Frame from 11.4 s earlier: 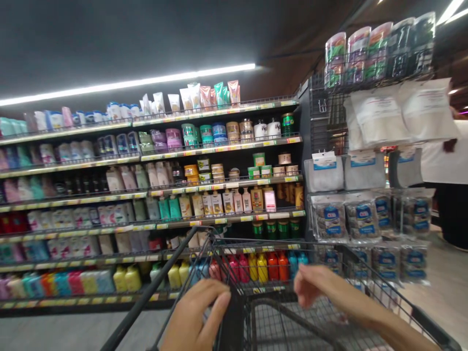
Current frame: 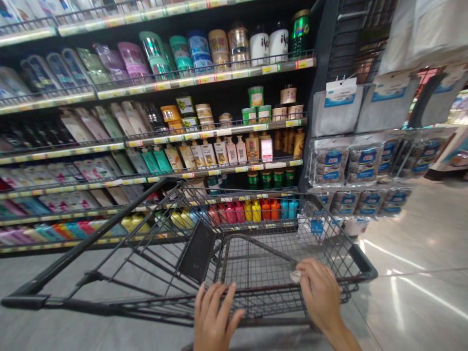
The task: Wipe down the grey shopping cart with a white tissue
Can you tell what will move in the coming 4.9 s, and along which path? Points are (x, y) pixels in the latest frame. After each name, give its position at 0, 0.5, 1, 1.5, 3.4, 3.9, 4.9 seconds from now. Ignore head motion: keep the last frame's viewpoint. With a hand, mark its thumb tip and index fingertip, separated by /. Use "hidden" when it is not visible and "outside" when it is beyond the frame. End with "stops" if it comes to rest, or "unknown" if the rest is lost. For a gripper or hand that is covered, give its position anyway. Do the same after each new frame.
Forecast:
white tissue: (295, 277) (267, 287) (329, 278) (293, 273) (314, 281) (308, 260) (302, 288)
left hand: (234, 304)/(233, 286) (264, 297)/(261, 284) (260, 292)/(261, 284) (260, 292)/(259, 286) (290, 303)/(298, 288) (283, 319)/(288, 296) (266, 326)/(276, 307)
right hand: (304, 273)/(296, 272) (282, 290)/(265, 274) (336, 283)/(322, 275) (296, 287)/(291, 287) (325, 300)/(312, 291) (315, 264)/(304, 263) (316, 308)/(304, 298)

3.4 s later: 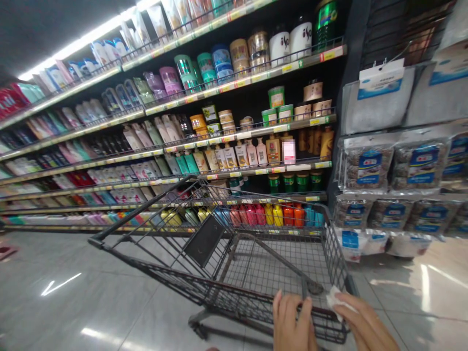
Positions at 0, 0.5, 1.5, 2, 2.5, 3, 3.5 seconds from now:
white tissue: (336, 300) (329, 274) (319, 304) (318, 275) (340, 308) (326, 317) (315, 341)
left hand: (304, 318)/(315, 304) (296, 333)/(303, 310) (276, 336)/(287, 318) (287, 335)/(284, 321) (296, 329)/(289, 321) (292, 335)/(285, 326) unknown
right hand: (348, 325)/(332, 311) (338, 281)/(324, 277) (334, 331)/(319, 316) (329, 280)/(316, 275) (346, 303)/(338, 292) (323, 345)/(308, 337) (323, 342)/(308, 336)

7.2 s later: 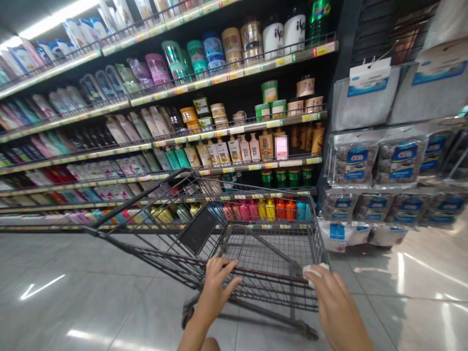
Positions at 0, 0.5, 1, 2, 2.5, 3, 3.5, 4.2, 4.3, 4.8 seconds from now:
grey shopping cart: (230, 246) (232, 248) (233, 250) (243, 254) (251, 253) (260, 254) (269, 257) (265, 268) (265, 269) (267, 275)
white tissue: (313, 273) (269, 262) (279, 274) (283, 261) (224, 267) (260, 269) (272, 274) (256, 290) (250, 292) (199, 321)
left hand: (238, 278)/(237, 263) (239, 273)/(242, 265) (213, 270)/(214, 254) (213, 285)/(212, 264) (226, 285)/(226, 264) (198, 282)/(200, 267) (210, 283)/(211, 275) (195, 310)/(199, 299) (195, 314)/(199, 303) (192, 323)/(200, 310)
right hand: (320, 292)/(302, 276) (268, 282)/(255, 268) (282, 282)/(271, 274) (283, 265)/(278, 260) (229, 268)/(222, 269) (265, 271)/(256, 268) (277, 276)/(269, 271) (261, 290)/(253, 291) (255, 292)/(245, 295) (208, 320)/(195, 320)

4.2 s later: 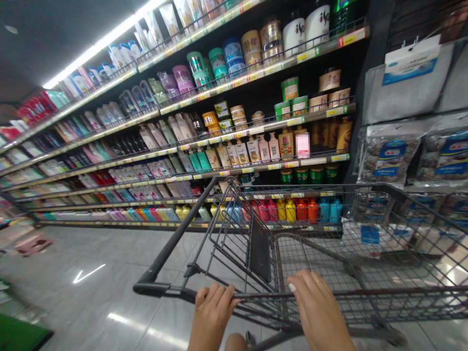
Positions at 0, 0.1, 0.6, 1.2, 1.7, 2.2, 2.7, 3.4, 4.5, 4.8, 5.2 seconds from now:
grey shopping cart: (300, 265) (300, 267) (302, 272) (294, 275) (283, 270) (285, 271) (289, 274) (293, 270) (300, 272) (299, 270) (298, 266)
white tissue: (292, 287) (286, 288) (239, 311) (264, 297) (179, 290) (188, 288) (198, 317) (215, 295) (236, 256) (227, 240) (228, 221)
left hand: (234, 299)/(236, 290) (235, 303)/(236, 294) (232, 311)/(237, 300) (152, 294)/(135, 279) (150, 295)/(153, 275) (148, 313)/(157, 287) (156, 320)/(167, 308) (200, 258)/(196, 241) (204, 257)/(204, 240) (204, 259)/(204, 243) (205, 259)/(203, 244)
right hand: (297, 287)/(288, 287) (291, 289)/(281, 291) (247, 311)/(235, 309) (277, 288)/(261, 286) (187, 292)/(173, 297) (198, 276)/(185, 287) (218, 336)/(194, 310) (235, 284)/(217, 299) (243, 265)/(235, 267) (237, 241)/(230, 243) (230, 221)/(230, 226)

